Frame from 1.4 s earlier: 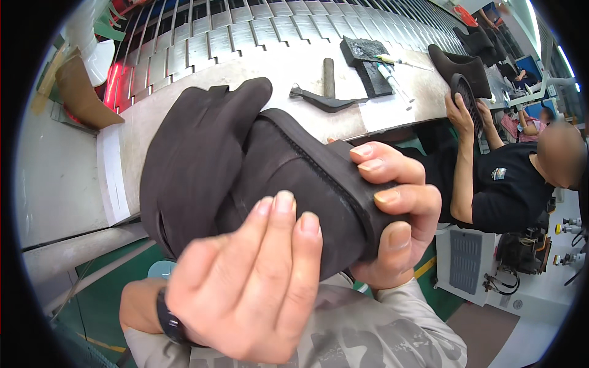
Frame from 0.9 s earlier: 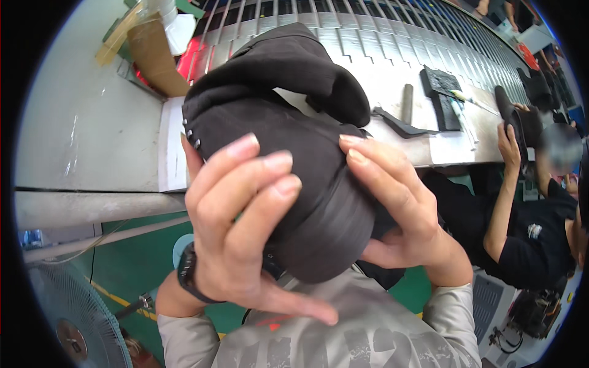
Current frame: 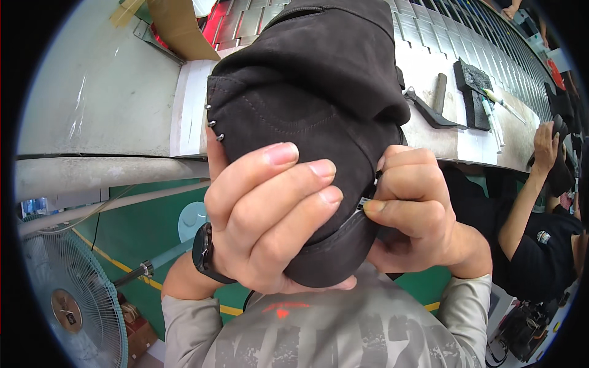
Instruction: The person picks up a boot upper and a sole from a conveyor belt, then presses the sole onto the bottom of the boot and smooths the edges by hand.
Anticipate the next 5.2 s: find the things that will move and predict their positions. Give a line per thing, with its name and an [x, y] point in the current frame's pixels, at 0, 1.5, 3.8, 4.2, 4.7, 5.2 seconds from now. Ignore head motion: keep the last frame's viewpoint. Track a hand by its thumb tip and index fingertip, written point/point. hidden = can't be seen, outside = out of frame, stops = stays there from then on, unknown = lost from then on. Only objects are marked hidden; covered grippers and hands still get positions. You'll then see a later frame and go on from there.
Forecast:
tall black suede boot with sole: [308, 129] [297, 136] [327, 92] [325, 91] [323, 93] [326, 87]
left hand: [360, 287]/[317, 191] [343, 309]/[316, 216] [346, 89]/[341, 58] [357, 98]/[347, 59] [360, 98]/[348, 62] [364, 100]/[351, 64]
right hand: [357, 214]/[372, 201] [349, 225]/[352, 221] [392, 113]/[390, 100] [396, 118]/[394, 103] [373, 100]/[397, 107] [376, 87]/[397, 110]

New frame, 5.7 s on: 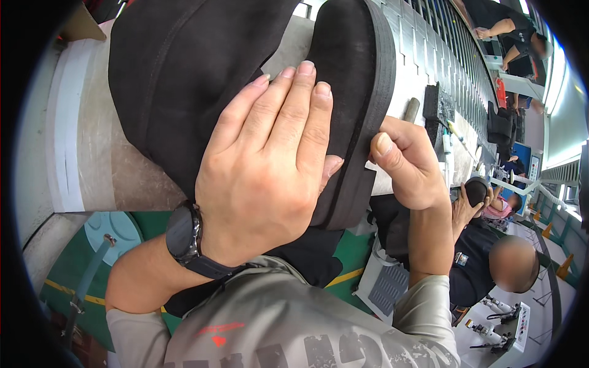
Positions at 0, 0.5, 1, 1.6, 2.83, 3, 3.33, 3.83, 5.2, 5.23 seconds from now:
tall black suede boot with sole: [262, 110] [259, 96] [250, 90] [256, 117] [451, 231] [446, 227] [473, 246] [506, 243] [384, 217] [380, 214]
left hand: [321, 153]/[320, 84] [318, 156]/[321, 85] [319, 163]/[323, 90] [258, 206]/[297, 159] [417, 318]/[456, 287] [419, 317]/[458, 286] [429, 307]/[492, 271] [564, 248]/[578, 168] [397, 310]/[446, 260] [400, 307]/[435, 244]
right hand: [371, 135]/[359, 148] [354, 110]/[368, 149] outside [343, 192]/[364, 140] [500, 270]/[449, 166] [470, 247]/[465, 183] [498, 257]/[459, 170] [414, 310]/[502, 159] [285, 271]/[321, 212] [281, 277]/[305, 212]

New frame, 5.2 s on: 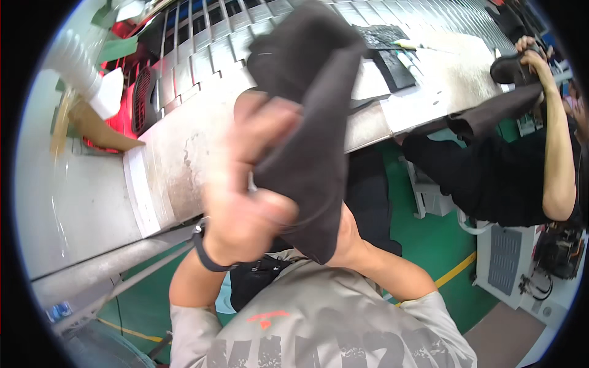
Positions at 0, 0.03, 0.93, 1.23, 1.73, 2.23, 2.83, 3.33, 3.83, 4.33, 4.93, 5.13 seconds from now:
tall black suede boot with sole: [308, 147] [313, 148] [336, 215] [340, 217] [334, 217] [331, 197] [327, 189] [316, 199] [321, 200] [331, 202] [321, 224] [317, 223]
left hand: [295, 210]/[256, 130] [332, 219]/[317, 133] [276, 155]/[275, 105] [280, 151]/[282, 101] [264, 111]/[268, 97] [224, 90]/[256, 117] [202, 94]/[258, 114] [213, 119]/[257, 134] [241, 140]/[260, 138] [244, 135]/[258, 132] [270, 170]/[214, 79] [263, 167]/[239, 91]
right hand: [295, 237]/[302, 177] [294, 243]/[297, 184] [327, 227]/[316, 200] [324, 230]/[310, 201] [309, 233]/[311, 196] [351, 259]/[326, 222] [360, 246]/[332, 213] [345, 268]/[321, 233] [348, 251]/[322, 221] [341, 243]/[319, 211] [297, 217]/[305, 188] [291, 226]/[301, 206]

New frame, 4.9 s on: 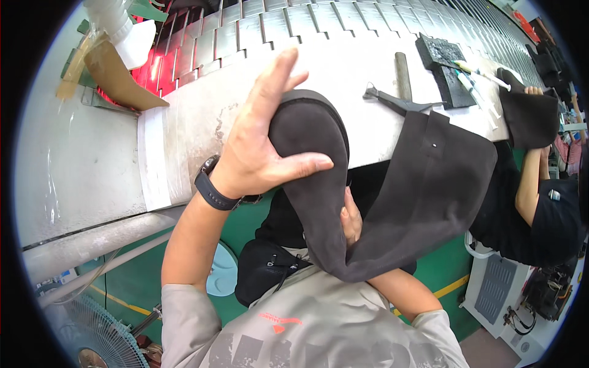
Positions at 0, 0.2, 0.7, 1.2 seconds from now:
tall black suede boot with sole: [359, 225] [358, 224] [365, 214] outside
left hand: [326, 161]/[289, 45] [319, 156]/[311, 67] [300, 128]/[289, 87] [266, 162]/[256, 150]
right hand: [322, 213]/[335, 184] [315, 221]/[333, 203] [330, 250]/[349, 216] unknown

